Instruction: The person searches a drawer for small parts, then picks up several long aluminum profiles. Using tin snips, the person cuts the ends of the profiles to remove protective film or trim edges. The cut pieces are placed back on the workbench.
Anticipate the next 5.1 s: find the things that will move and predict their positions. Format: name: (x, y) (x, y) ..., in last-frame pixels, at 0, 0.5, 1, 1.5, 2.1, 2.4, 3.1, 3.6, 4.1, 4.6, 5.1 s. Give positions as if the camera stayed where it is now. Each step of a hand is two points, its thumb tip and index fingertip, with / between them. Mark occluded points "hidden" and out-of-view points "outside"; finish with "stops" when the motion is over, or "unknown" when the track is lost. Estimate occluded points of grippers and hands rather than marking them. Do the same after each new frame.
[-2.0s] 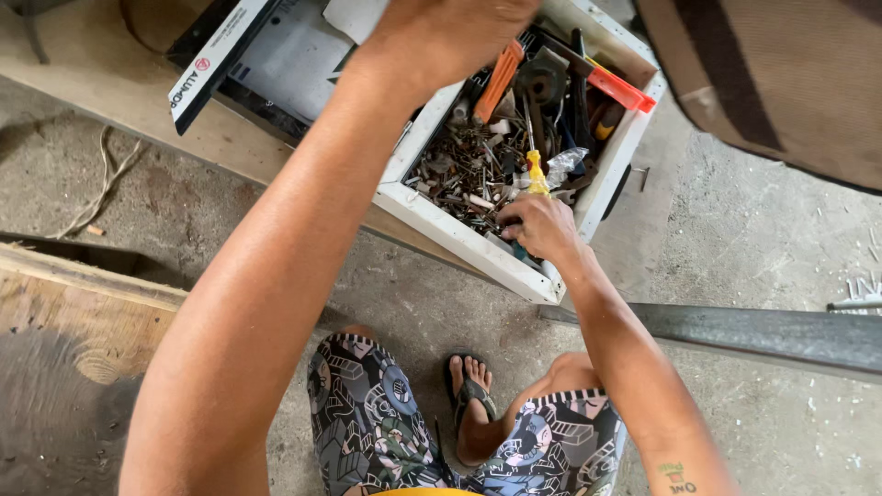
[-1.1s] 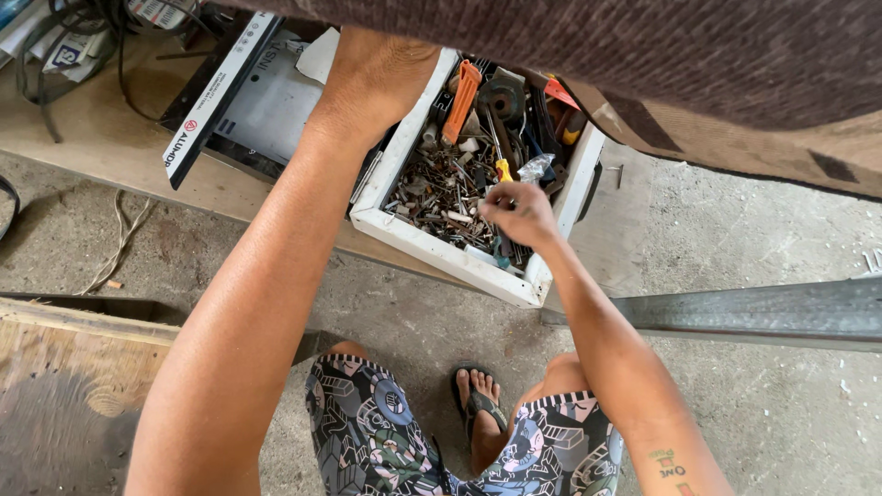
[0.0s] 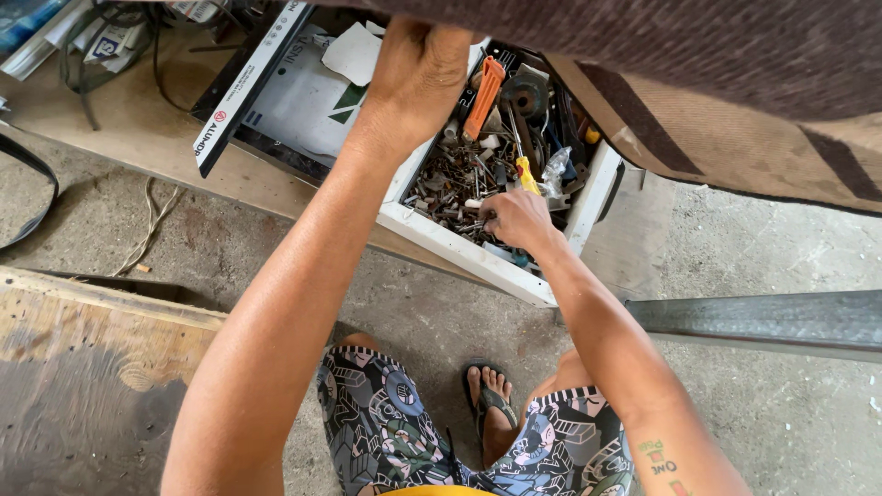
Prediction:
brown patterned carpet cover: (717, 90) (714, 89) (715, 98) (706, 104) (699, 114) (703, 115) (706, 123) (696, 118) (686, 116) (697, 114) (700, 114)
left hand: (458, 20)/(463, 48) (455, 3)/outside outside/(480, 4) (471, 2)/(474, 28) outside/(470, 34) (466, 6)/(483, 24) (478, 2)/(475, 45) (457, 6)/outside (453, 5)/(475, 2) (443, 10)/outside (443, 15)/outside
right hand: (489, 230)/(486, 218) (487, 192)/(491, 188) (496, 177)/(499, 173) (482, 204)/(482, 201) (497, 176)/(498, 179) (497, 180)/(497, 180) (498, 197)/(498, 202) (476, 219)/(473, 213) (476, 225)/(468, 215) (487, 211)/(484, 208) (474, 220)/(470, 214)

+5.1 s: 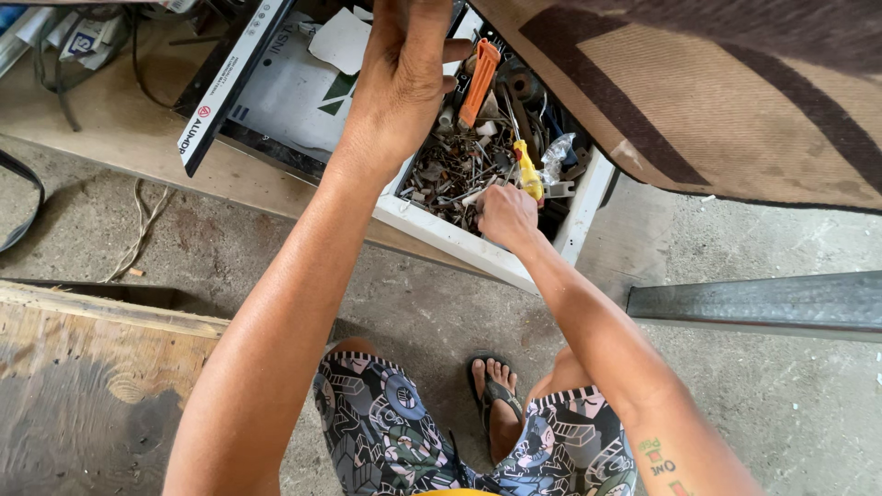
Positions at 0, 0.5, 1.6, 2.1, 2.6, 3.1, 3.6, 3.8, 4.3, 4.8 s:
brown patterned carpet cover: (710, 96) (710, 100) (709, 111) (719, 128) (717, 139) (724, 144) (719, 147) (716, 141) (702, 127) (698, 122)
left hand: (425, 23)/outside (423, 23)/outside (434, 12)/outside (449, 23)/outside (458, 18)/outside (464, 19)/outside (471, 26)/outside (468, 26)/outside (465, 23)/outside (460, 21)/(496, 8)
right hand: (484, 218)/(479, 213) (496, 190)/(498, 186) (501, 193)/(505, 192) (529, 163)/(486, 179) (500, 193)/(479, 175) (508, 195)/(485, 170) (515, 183)/(511, 172) (522, 152)/(520, 180) (472, 208)/(470, 184) (503, 172)/(500, 169)

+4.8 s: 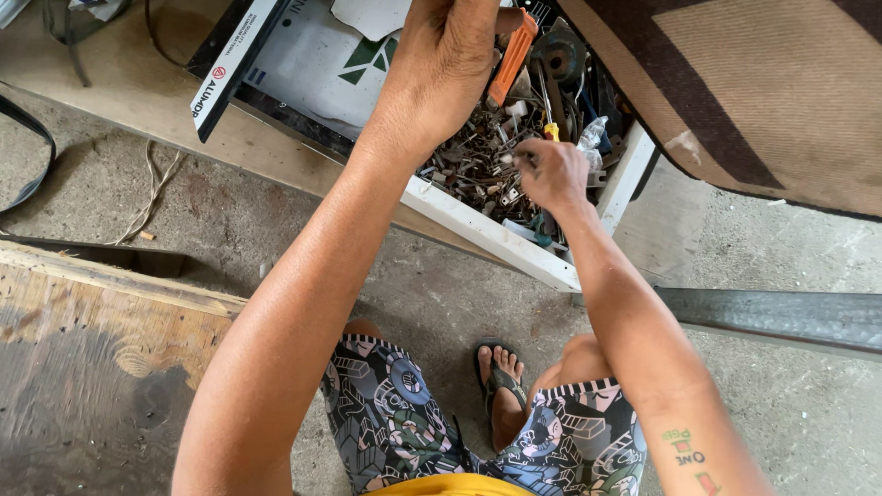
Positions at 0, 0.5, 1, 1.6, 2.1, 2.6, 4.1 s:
brown patterned carpet cover: (747, 90) (729, 77) (727, 60) (724, 57) (723, 63) (698, 59) (682, 52)
left hand: outside outside outside/(486, 2) outside/(473, 13) outside/(479, 20) outside/(467, 21) (422, 6)/(462, 31)
right hand: (519, 157)/(516, 154) (522, 139)/(518, 137) (534, 123)/(540, 126) (533, 118)/(534, 121) (476, 181)/(478, 168) (515, 137)/(517, 133) (492, 161)/(487, 158)

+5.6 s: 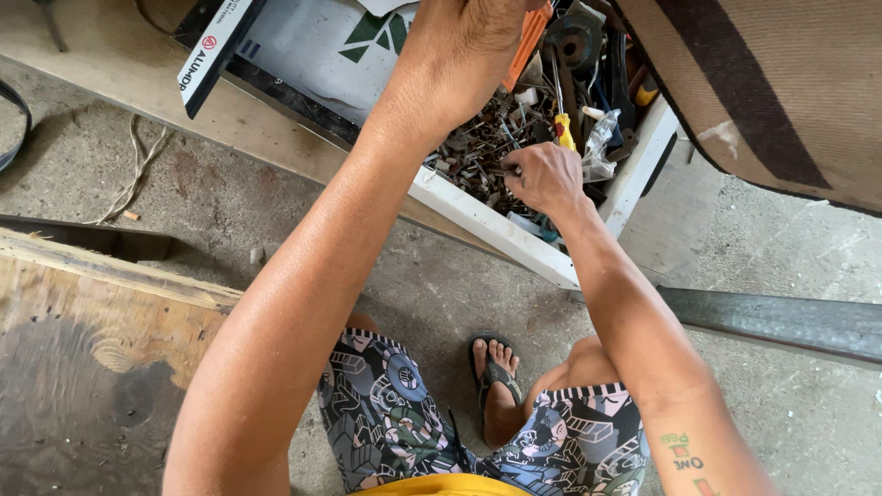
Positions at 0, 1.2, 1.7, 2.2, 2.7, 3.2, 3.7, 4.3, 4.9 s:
brown patterned carpet cover: (769, 85) (741, 96) (743, 94) (751, 89) (746, 88) (734, 95) (732, 89) (764, 100) (780, 97)
left hand: outside/(535, 9) (512, 15)/(516, 39) (507, 16)/(516, 44) (497, 12)/(513, 34) (491, 14)/(507, 35) (489, 23)/(502, 37) (485, 17)/(502, 34) outside/(527, 18) (493, 8)/outside
right hand: (514, 178)/(506, 170) (540, 180)/(534, 170) (530, 192)/(526, 193) (550, 137)/(561, 147) (570, 121)/(566, 115) (514, 171)/(505, 170) (512, 150)/(511, 149) (512, 193)/(501, 184) (492, 200)/(491, 189)

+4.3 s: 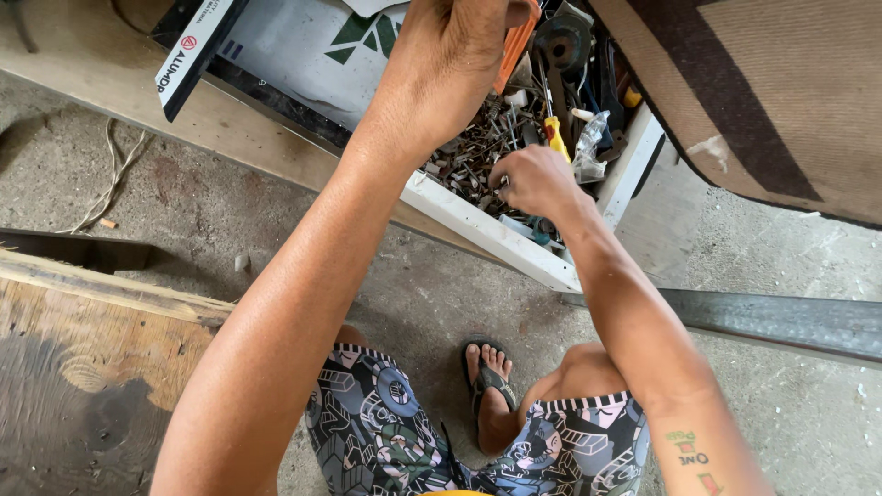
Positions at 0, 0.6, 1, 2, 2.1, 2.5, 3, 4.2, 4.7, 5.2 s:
brown patterned carpet cover: (758, 94) (801, 92) (798, 88) (806, 94) (817, 96) (793, 91) (785, 82) hidden hidden hidden
left hand: outside/(522, 14) outside outside (493, 2)/outside (498, 2)/outside (494, 2)/outside outside (426, 481)/(444, 428) outside (629, 407)/(617, 393)
right hand: (505, 195)/(495, 186) (485, 202)/(485, 191) (494, 182)/(485, 174) (473, 197)/(469, 188) (477, 191)/(469, 188) (472, 183)/(471, 187) (481, 199)/(470, 194) outside outside outside

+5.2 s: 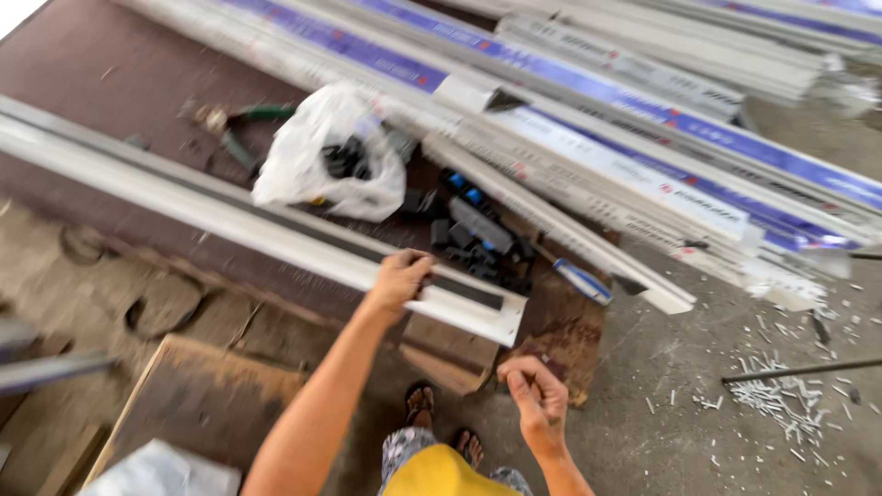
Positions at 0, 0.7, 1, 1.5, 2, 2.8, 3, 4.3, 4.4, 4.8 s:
short white aluminum profile with angled end piece: (599, 158) (599, 158) (599, 158) (599, 158) (599, 158) (601, 175) (612, 184) (634, 198) stops
short white aluminum profile: hidden hidden hidden hidden hidden hidden hidden (605, 209) (610, 198) (581, 202)
left hand: (429, 262)/(431, 265) (399, 247)/(414, 232) (383, 244)/(402, 225) (351, 212)/(356, 194) (428, 288)/(433, 271) (485, 337)/(482, 317) (477, 346)/(474, 327) (510, 331)/(505, 312) (507, 332)/(504, 313) (537, 316)/(533, 295)
right hand: (517, 371)/(506, 373) (536, 358)/(543, 357) (543, 372)/(550, 371) (544, 382)/(552, 380) (634, 407)/(642, 404) (628, 255)/(642, 213) (641, 269)/(659, 230) (657, 274)/(673, 227) (677, 265)/(692, 224) (661, 261)/(609, 263)

